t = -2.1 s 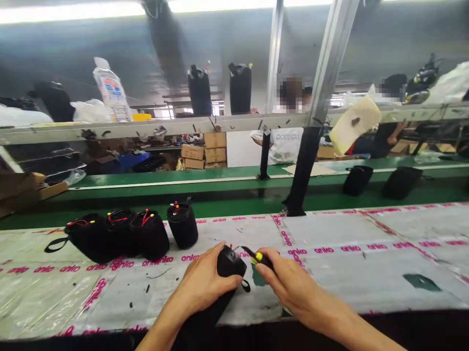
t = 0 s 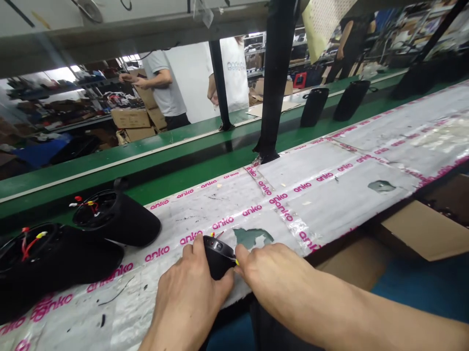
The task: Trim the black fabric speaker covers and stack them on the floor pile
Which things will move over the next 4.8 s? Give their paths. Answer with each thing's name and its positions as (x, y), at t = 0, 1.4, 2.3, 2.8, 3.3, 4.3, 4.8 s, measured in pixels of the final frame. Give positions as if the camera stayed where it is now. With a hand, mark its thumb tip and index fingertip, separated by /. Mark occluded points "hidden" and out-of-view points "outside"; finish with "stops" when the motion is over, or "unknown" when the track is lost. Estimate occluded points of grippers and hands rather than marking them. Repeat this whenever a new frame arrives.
black fabric-covered speaker: (215, 268) (207, 273) (211, 271) (206, 273) (205, 274) (208, 271) (210, 272)
right hand: (258, 280)/(250, 280) (234, 270)/(239, 269) (257, 281)/(245, 273) (229, 263)/(235, 262) (230, 266)/(233, 265) (237, 267)/(233, 264) (250, 276)/(237, 267)

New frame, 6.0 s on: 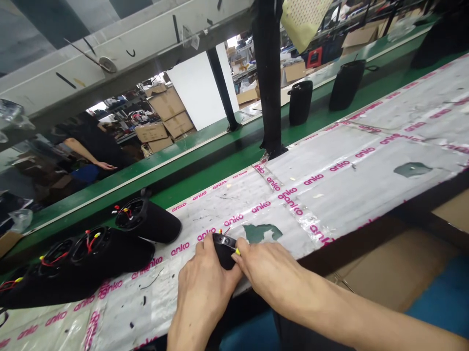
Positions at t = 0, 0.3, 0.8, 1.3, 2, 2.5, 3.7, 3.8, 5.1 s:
black and yellow utility knife: (237, 252) (237, 252) (235, 251) (250, 253) (265, 243) (258, 245) (235, 243) stops
black fabric-covered speaker: (222, 263) (223, 262) (223, 261) (222, 266) (215, 284) (217, 263) (218, 256) (219, 255) (208, 271)
left hand: (233, 253)/(212, 236) (234, 254)/(213, 237) (235, 254)/(213, 236) (233, 256)/(214, 239) (227, 265)/(213, 240) (224, 256)/(203, 229) (225, 251)/(205, 228) (225, 251)/(205, 228) (220, 259)/(205, 227)
right hand: (242, 258)/(242, 256) (249, 262)/(241, 248) (254, 266)/(244, 259) (242, 252)/(244, 251) (256, 243)/(263, 257) (251, 246)/(252, 252) (233, 245)/(238, 248) (233, 245)/(239, 248) (230, 248)/(235, 251)

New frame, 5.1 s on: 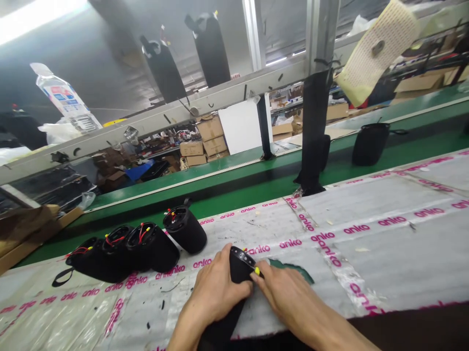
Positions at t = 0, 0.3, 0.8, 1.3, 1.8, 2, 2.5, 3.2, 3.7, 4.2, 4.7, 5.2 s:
black and yellow utility knife: (258, 271) (293, 250) (277, 270) (269, 273) (266, 274) (264, 272) (267, 279) (291, 282) (279, 277) (273, 276) stops
black fabric-covered speaker: (231, 292) (229, 295) (245, 290) (245, 288) (245, 289) (245, 286) (247, 291) (247, 284) (246, 287) (245, 287) (247, 284) (241, 285)
left hand: (245, 284)/(233, 246) (245, 280)/(235, 255) (254, 282)/(237, 249) (254, 281)/(236, 248) (256, 282)/(237, 249) (254, 281)/(235, 249) (257, 282)/(238, 248) (255, 283)/(238, 242) (256, 286)/(238, 246) (257, 287)/(238, 247) (256, 285)/(238, 246) (252, 274)/(232, 246)
right hand: (256, 275)/(260, 281) (278, 257)/(275, 263) (273, 272)/(277, 277) (267, 278)/(271, 280) (266, 277)/(267, 275) (266, 276)/(267, 273) (265, 278)/(267, 276) (284, 281)/(281, 286) (275, 280)/(278, 283) (271, 280)/(275, 283) (273, 282)/(274, 275) (273, 276)/(273, 274)

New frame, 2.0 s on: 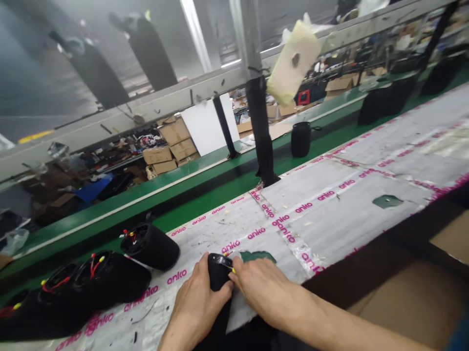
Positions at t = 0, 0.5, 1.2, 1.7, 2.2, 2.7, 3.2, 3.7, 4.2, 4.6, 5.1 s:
black and yellow utility knife: (234, 270) (238, 275) (255, 273) (247, 271) (243, 272) (241, 273) (242, 270) (247, 268) (240, 270) (240, 265) (240, 270)
black fabric-covered speaker: (219, 290) (220, 294) (219, 287) (219, 291) (218, 291) (220, 287) (215, 290) (215, 289) (215, 289) (218, 285) (208, 305)
left hand: (226, 282)/(207, 255) (228, 282)/(210, 253) (226, 283)/(208, 248) (228, 286)/(209, 252) (228, 287)/(209, 253) (228, 285)/(209, 252) (223, 276)/(204, 253) (225, 271)/(205, 246) (225, 272)/(205, 246) (226, 272)/(206, 248) (221, 273)/(203, 244)
right hand: (235, 274)/(237, 270) (235, 275)/(238, 273) (248, 274)/(248, 279) (243, 275)/(247, 277) (240, 276)/(245, 277) (242, 277)/(243, 270) (239, 272)/(241, 270) (246, 273)/(247, 277) (239, 274)/(240, 279) stops

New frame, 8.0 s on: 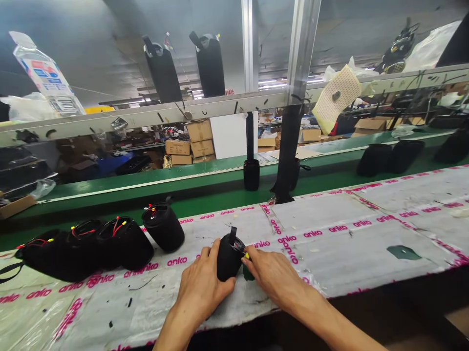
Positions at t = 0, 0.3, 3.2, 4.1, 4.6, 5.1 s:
black and yellow utility knife: (247, 255) (246, 257) (237, 175) (248, 255) (256, 252) (242, 264)
black fabric-covered speaker: (226, 263) (225, 263) (78, 287) (79, 279) stops
black fabric-covered speaker: (251, 175) (251, 175) (230, 182) (179, 303) (205, 283) (224, 277)
left hand: (227, 277)/(219, 241) (227, 275)/(219, 239) (68, 297)/(41, 293) (214, 319)/(205, 250) (219, 287)/(198, 250) (224, 279)/(212, 249)
right hand: (246, 259)/(249, 261) (246, 261)/(247, 262) (237, 178)/(238, 174) (230, 274)/(231, 263) (249, 259)/(248, 257) (244, 271)/(241, 270)

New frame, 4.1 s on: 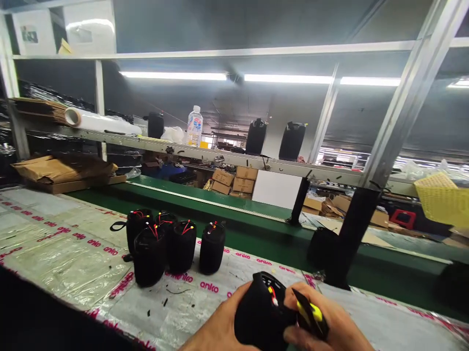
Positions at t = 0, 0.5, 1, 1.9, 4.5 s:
black and yellow utility knife: (311, 314) (312, 320) (284, 326) (281, 323) hidden
black fabric-covered speaker: (262, 314) (257, 316) (265, 323) (257, 323) hidden
left hand: outside/(260, 284) (259, 335)/(242, 281) (265, 329)/(253, 288) (272, 310)/(254, 273) unknown
right hand: (287, 324)/(289, 312) (305, 322)/(299, 320) (288, 336)/(282, 334) (283, 331)/(280, 328) unknown

